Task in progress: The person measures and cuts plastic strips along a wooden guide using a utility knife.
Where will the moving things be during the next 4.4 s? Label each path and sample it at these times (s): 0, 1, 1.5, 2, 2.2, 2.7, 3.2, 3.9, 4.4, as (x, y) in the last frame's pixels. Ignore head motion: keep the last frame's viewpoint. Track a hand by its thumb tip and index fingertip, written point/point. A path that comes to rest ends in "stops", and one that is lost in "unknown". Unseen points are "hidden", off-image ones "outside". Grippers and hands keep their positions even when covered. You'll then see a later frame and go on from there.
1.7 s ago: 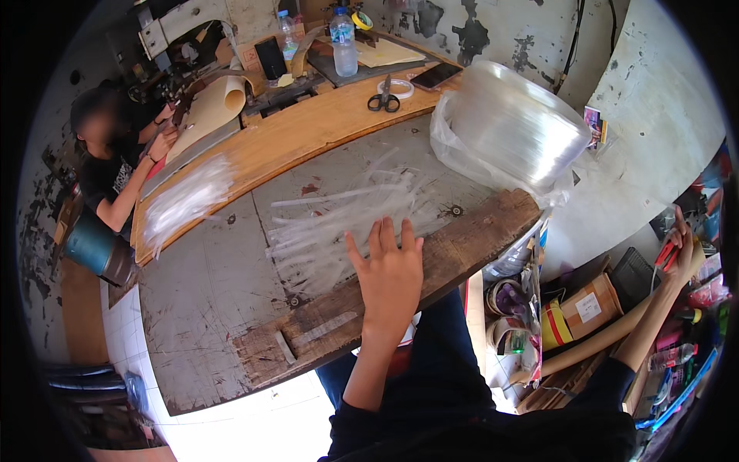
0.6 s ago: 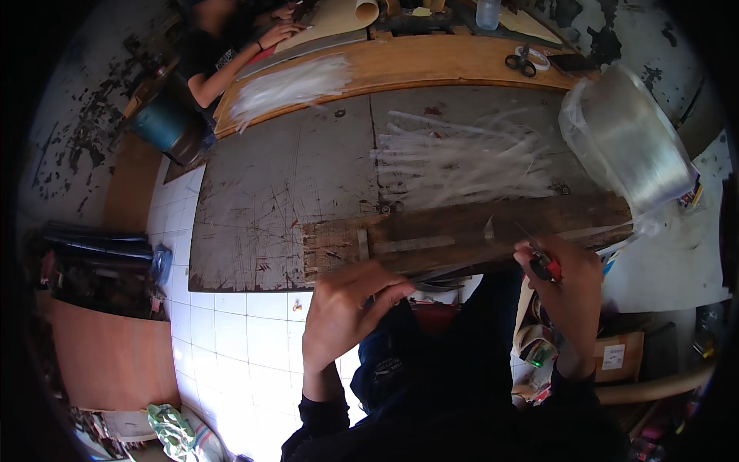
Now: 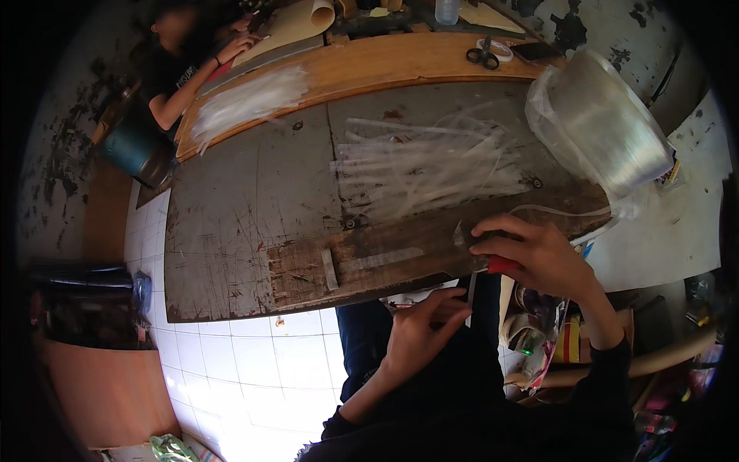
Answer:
red-handled cutter: (494, 262) (429, 232) (418, 229) (413, 232) (415, 234) (552, 202) (582, 197) (576, 200) (574, 201)
clear plastic strip: (472, 289) (403, 261) (396, 260) (396, 262) (397, 262) (454, 250) (468, 246) (458, 250) (458, 249)
left hand: (463, 312)/(454, 290) (323, 269)/(325, 248) (324, 271)/(329, 251) (373, 294)/(367, 278) (381, 291)/(364, 274) (364, 295)/(358, 288) (350, 290)/(348, 288) (365, 298)/(351, 292) (360, 299)/(347, 282)
right hand: (499, 271)/(483, 252) (415, 253)/(432, 256) (404, 250)/(424, 259) (407, 251)/(424, 259) (408, 254)/(423, 258) (536, 227)/(545, 219) (568, 214)/(580, 209) (558, 224)/(578, 201) (556, 223)/(578, 203)

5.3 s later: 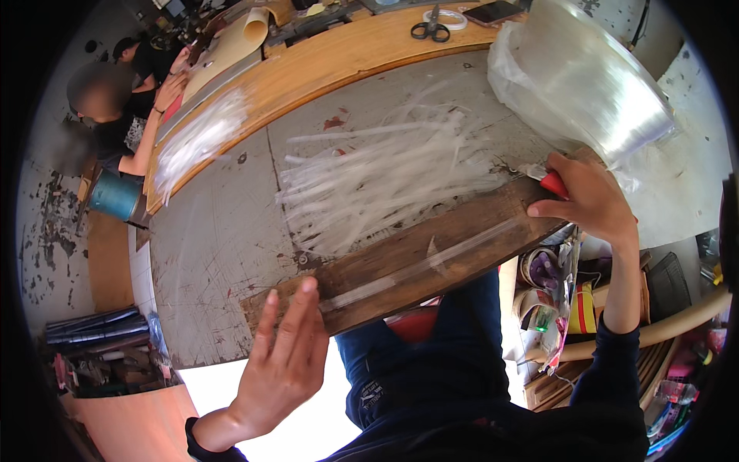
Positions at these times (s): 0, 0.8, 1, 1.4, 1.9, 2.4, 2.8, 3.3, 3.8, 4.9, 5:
red-handled cutter: (552, 182) (542, 189) (569, 207) (543, 272) (541, 274) (538, 261) (547, 281) (519, 271) (580, 228) (623, 248) (631, 235)
clear plastic strip: (413, 269) (406, 277) (407, 278) (406, 284) (403, 291) (408, 283) (402, 276) hidden hidden hidden hidden
left hand: (307, 335)/(302, 326) (500, 263)/(514, 226) (496, 259)/(517, 227) (497, 260)/(513, 235) (508, 264)/(517, 240) (504, 266)/(511, 238) (497, 276)/(521, 245) (444, 119)/(446, 57) (426, 297)/(422, 226) (427, 341)/(433, 324) (426, 348)/(434, 333)
right hand: (533, 211)/(562, 183) (534, 207)/(558, 179) (550, 215)/(568, 192) (528, 289)/(550, 274) (526, 289)/(551, 278) (522, 272)/(545, 263) (532, 290)/(549, 283) (492, 270)/(511, 254) (562, 231)/(568, 219) (614, 255)/(608, 240) (613, 228)/(612, 224)

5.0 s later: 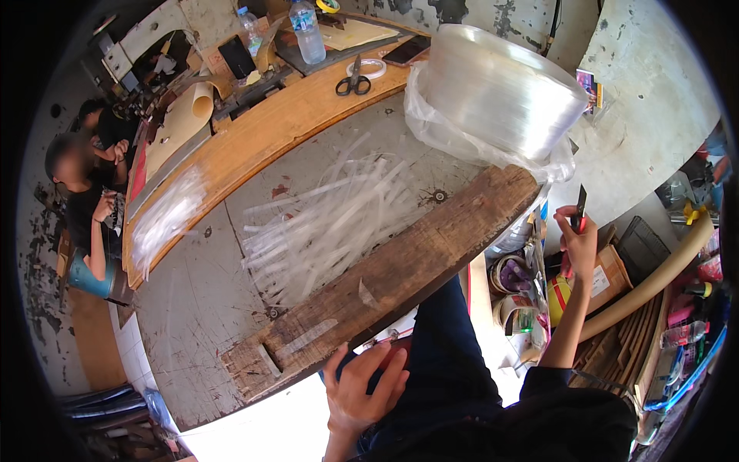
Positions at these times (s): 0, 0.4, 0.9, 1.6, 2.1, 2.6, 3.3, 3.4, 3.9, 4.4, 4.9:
red-handled cutter: (578, 219) (561, 206) (606, 214) (580, 211) (596, 74) (614, 14) (468, 308) (465, 385) (557, 248) (584, 166) (536, 165)
clear plastic strip: hidden hidden (573, 197) (550, 205) (568, 67) (590, 22) (374, 242) (393, 343) (485, 378) (459, 346) (455, 304)
left hand: (398, 370)/(400, 355) (395, 383)/(395, 369) (402, 382)/(403, 370) (406, 389)/(410, 378) (402, 391)/(402, 382) (401, 384)/(399, 375) (402, 337)/(428, 301) (372, 305)/(426, 281) outside (374, 441)/(382, 445) (419, 382)/(400, 343)
right hand: (559, 219)/(557, 216) (544, 197)/(548, 199) (603, 176)/(594, 176) (577, 174)/(570, 174) (572, 38)/(571, 43) outside (440, 330)/(438, 323) (447, 408)/(446, 401) (574, 209)/(551, 201) (587, 115)/(579, 116) (511, 115)/(495, 125)

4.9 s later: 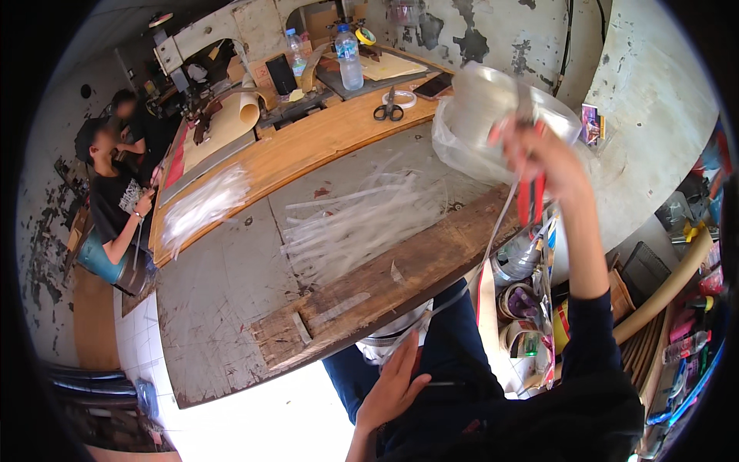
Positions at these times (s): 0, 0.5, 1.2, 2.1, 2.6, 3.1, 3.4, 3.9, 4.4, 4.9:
red-handled cutter: (530, 173) (549, 305) (606, 147) (630, 293) (497, 340) (527, 307) (530, 307) (582, 266) (487, 299) (522, 263)
clear plastic strip: (468, 289) (492, 338) (484, 323) (462, 372) (459, 365) (474, 352) (464, 348) (442, 358) (436, 324) (420, 319)
left hand: (431, 372)/(415, 336) (469, 387)/(474, 392) (407, 400)/(405, 404) (414, 382)/(413, 383) (441, 378)/(435, 374) (448, 371)/(444, 366) (430, 375)/(427, 369) (360, 393)/(350, 387) (410, 344)/(404, 336) (364, 342)/(363, 326)
right hand: (511, 135)/(499, 144) (548, 278)/(527, 273) (609, 105)/(592, 100) (625, 290)/(625, 291) (483, 365)/(473, 356) (512, 322)/(503, 298) (513, 327)/(507, 319) (569, 261)/(574, 259) (464, 321)/(461, 310) (497, 286)/(494, 279)

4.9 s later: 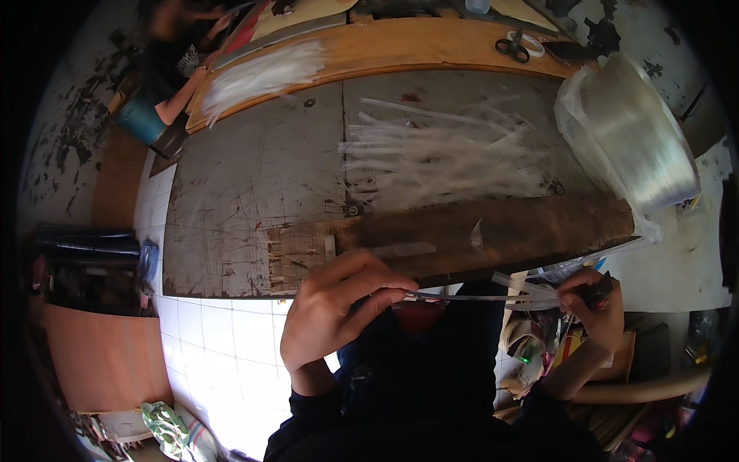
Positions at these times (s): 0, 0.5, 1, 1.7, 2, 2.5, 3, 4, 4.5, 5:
red-handled cutter: (596, 292) (638, 218) (628, 183) (644, 160) (492, 277) (427, 235) (398, 233) (539, 231) (637, 234) (643, 218)
clear plastic strip: (476, 298) (459, 256) (442, 259) (448, 255) (426, 283) (382, 260) (363, 260) (434, 256) (456, 252) (455, 253)
left hand: (405, 300)/(413, 283) (363, 265)/(354, 261) (343, 267)/(340, 268) (350, 268)/(343, 269) (387, 294)/(382, 291) (327, 275)/(321, 269) (340, 281)/(335, 275) (358, 296)/(339, 266) (355, 293)/(334, 264) (347, 293)/(330, 265)
right hand: (560, 300)/(563, 291) (616, 235)/(617, 222) (622, 181)/(626, 179) (636, 149)/(634, 144) (449, 292)/(439, 258) (399, 260)/(413, 264) (389, 256)/(401, 269) (514, 260)/(522, 259) (618, 257)/(619, 245) (624, 224)/(628, 227)

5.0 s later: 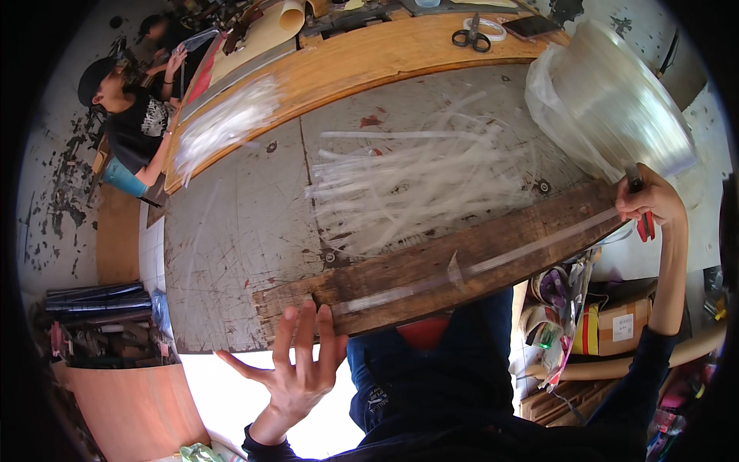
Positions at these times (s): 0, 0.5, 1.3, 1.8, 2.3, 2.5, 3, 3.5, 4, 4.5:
red-handled cutter: (639, 196) (620, 190) (617, 195) (650, 210) (564, 287) (557, 292) (552, 295) (549, 279) (594, 284) (570, 300)
clear plastic strip: (436, 281) (430, 283) (475, 272) (421, 290) (415, 297) (414, 298) (414, 299) (413, 298) (410, 294) hidden
left hand: (339, 334)/(317, 312) (331, 334)/(314, 313) (476, 305)/(462, 265) (512, 282)/(527, 253) (514, 283)/(532, 254) (514, 283)/(531, 254) (520, 284)/(533, 258) (522, 265)/(532, 254) (517, 274)/(532, 241) (459, 152)/(496, 88)
right hand: (619, 207)/(623, 209) (600, 210)/(611, 215) (598, 212)/(613, 218) (631, 213)/(643, 184) (544, 305)/(562, 276) (538, 307)/(558, 283) (538, 307)/(558, 295) (534, 295)/(555, 288) (575, 275)/(589, 275) (584, 274)/(582, 276)

